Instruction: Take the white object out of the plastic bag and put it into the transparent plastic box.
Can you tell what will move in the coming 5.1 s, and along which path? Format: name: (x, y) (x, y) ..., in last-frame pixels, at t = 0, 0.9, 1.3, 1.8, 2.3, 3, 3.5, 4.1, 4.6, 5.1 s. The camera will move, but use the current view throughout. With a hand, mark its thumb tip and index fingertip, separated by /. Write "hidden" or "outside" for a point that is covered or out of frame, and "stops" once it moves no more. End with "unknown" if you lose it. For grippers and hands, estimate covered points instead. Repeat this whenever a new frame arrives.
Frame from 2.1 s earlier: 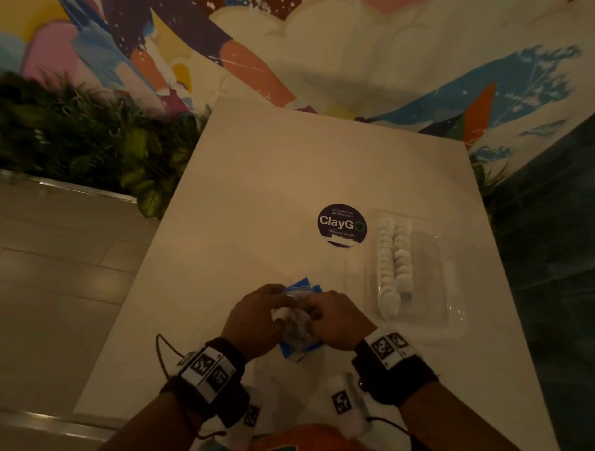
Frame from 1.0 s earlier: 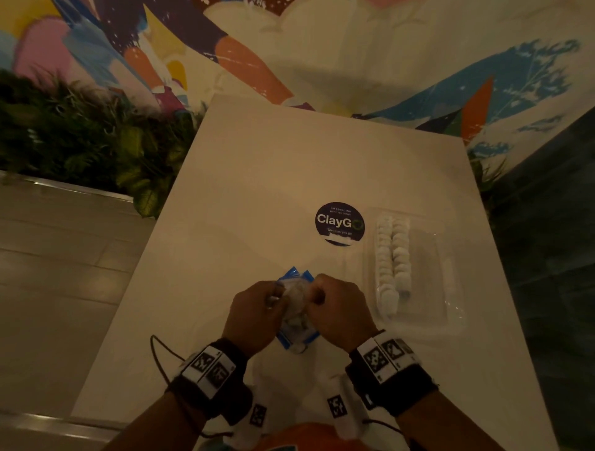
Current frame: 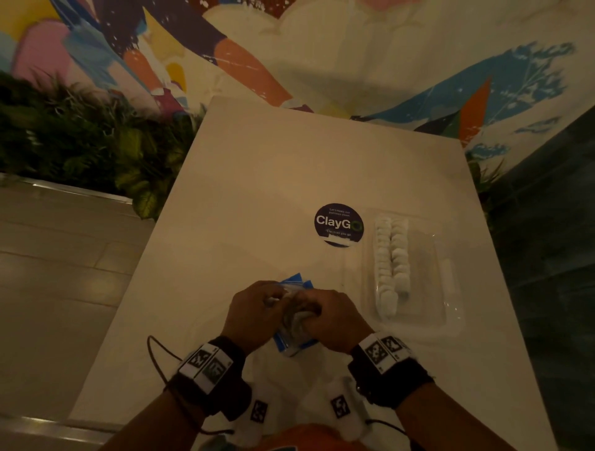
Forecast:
small white pouches: hidden (299, 309) (298, 301) (295, 307) (295, 300) (295, 299) (292, 290) stops
left hand: (291, 295)/(290, 301) (286, 297)/(289, 301) (286, 297)/(290, 303) (285, 299)/(286, 303) (284, 306)/(287, 306) (290, 303)/(290, 300) (286, 290)/(288, 290) stops
right hand: (297, 320)/(285, 307) (301, 310)/(307, 308) (296, 300)/(298, 296) (292, 305)/(298, 314) (295, 306)/(289, 284) (294, 304)/(298, 305) (283, 321)/(283, 318) (287, 314)/(289, 311) (294, 314)/(286, 298) (296, 305)/(297, 307)

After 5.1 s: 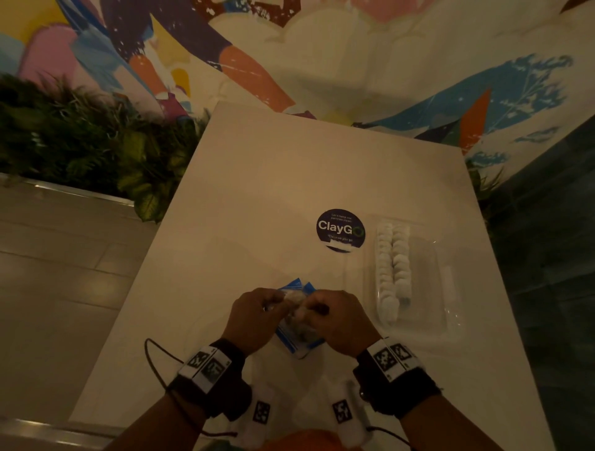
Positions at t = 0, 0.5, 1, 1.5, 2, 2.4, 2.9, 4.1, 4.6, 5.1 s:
small white pouches: (294, 299) (293, 299) (296, 302) (297, 294) (296, 297) (296, 295) (299, 295) (383, 269) (410, 301) (408, 309)
right hand: (298, 310)/(300, 312) (315, 300)/(308, 304) (313, 314)/(304, 305) (313, 294)/(314, 286) (304, 303)/(303, 300) (300, 300)/(298, 284) (299, 295)/(300, 294) (387, 266)/(385, 255) (418, 309)/(414, 305) (406, 304)/(424, 311)

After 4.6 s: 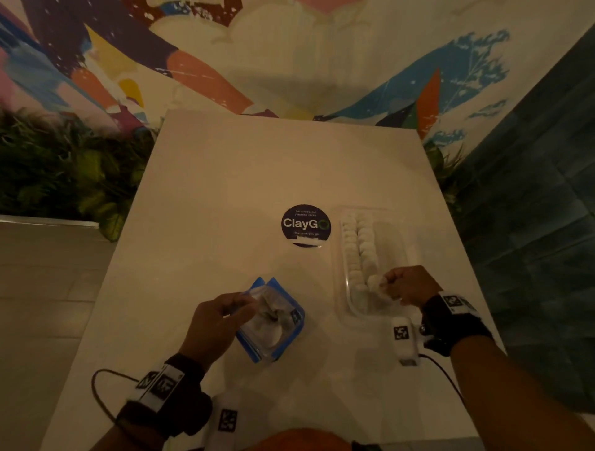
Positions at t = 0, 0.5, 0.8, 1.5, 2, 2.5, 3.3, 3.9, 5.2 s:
clear plastic bag with blue zip edge: (271, 320) (270, 321) (270, 321) (273, 319) (262, 324) (265, 330) (267, 334) stops
small white pouches: (377, 285) (378, 294) (376, 295) stops
left hand: (251, 306)/(253, 302) (251, 306)/(254, 305) (250, 307)/(253, 305) (251, 311)/(256, 305) (253, 318)/(256, 295) (243, 327)/(257, 305) (263, 331)/(268, 313) (259, 318)/(260, 310) (253, 308)/(253, 308)
right hand: (386, 292)/(382, 289) (375, 290)/(393, 293) (384, 303)/(391, 305) (376, 295)/(392, 294) (265, 324)/(260, 327) (263, 346)/(259, 324) (264, 329)/(264, 327) (266, 316)/(263, 321) (269, 341)/(276, 337)

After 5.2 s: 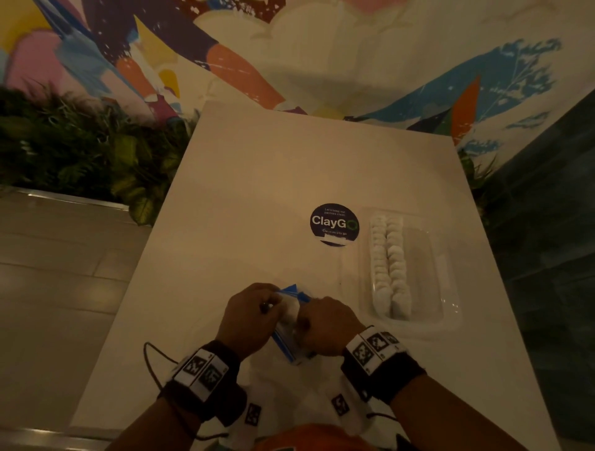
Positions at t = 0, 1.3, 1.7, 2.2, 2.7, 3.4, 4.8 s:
right hand: (295, 334)/(301, 331) (321, 331)/(309, 310) (301, 308)/(302, 311) (313, 302)/(299, 290) (310, 303)/(307, 302) (296, 310)/(292, 287) (295, 331)/(288, 326)

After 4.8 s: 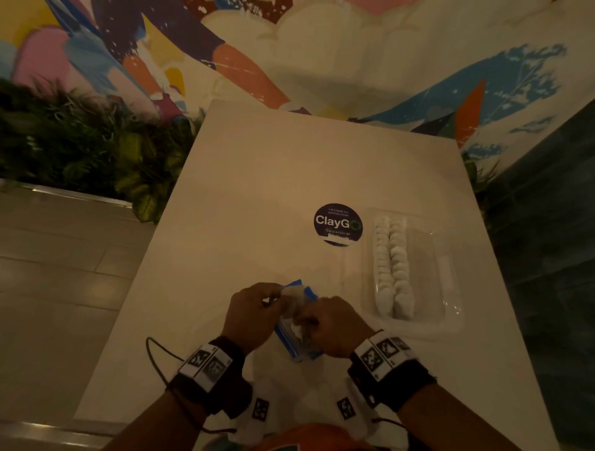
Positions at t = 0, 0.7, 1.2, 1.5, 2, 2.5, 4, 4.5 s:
small white pouches: (292, 296) (294, 296) (290, 299) (289, 297) (291, 299) (290, 298) (295, 293) (315, 292)
left hand: (284, 296)/(291, 297) (288, 299)/(292, 296) (278, 297)/(286, 293) (279, 297)/(286, 296) (281, 298)/(286, 298) (281, 296)/(285, 295) (298, 301)/(299, 293) (299, 307)/(295, 299)
right hand: (299, 328)/(292, 324) (302, 327)/(297, 310) (315, 316)/(304, 315) (318, 305)/(308, 310) (305, 310)/(311, 315) (309, 304)/(313, 303) (298, 297)/(299, 294) (316, 295)/(314, 288)

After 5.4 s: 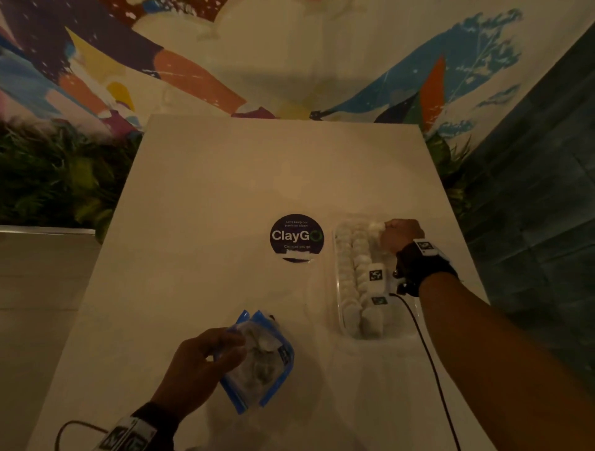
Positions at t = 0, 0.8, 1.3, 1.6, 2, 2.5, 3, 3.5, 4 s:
small white pouch: hidden hidden hidden hidden hidden (234, 348) (234, 349) (237, 344) (245, 339)
left hand: (240, 353)/(243, 348) (240, 359)/(242, 353) (240, 360)/(242, 351) (244, 354)/(242, 343) (236, 345)/(250, 327) (221, 357)/(235, 323) (228, 356)/(243, 322) (232, 350)/(242, 321) (234, 350)/(244, 340)
right hand: (386, 232)/(383, 228) (385, 236)/(383, 239) (382, 231)/(379, 241) (394, 225)/(402, 220) (252, 356)/(258, 356) (245, 357)/(244, 338) (247, 338)/(251, 322) (248, 334)/(247, 334) (261, 326)/(249, 330)

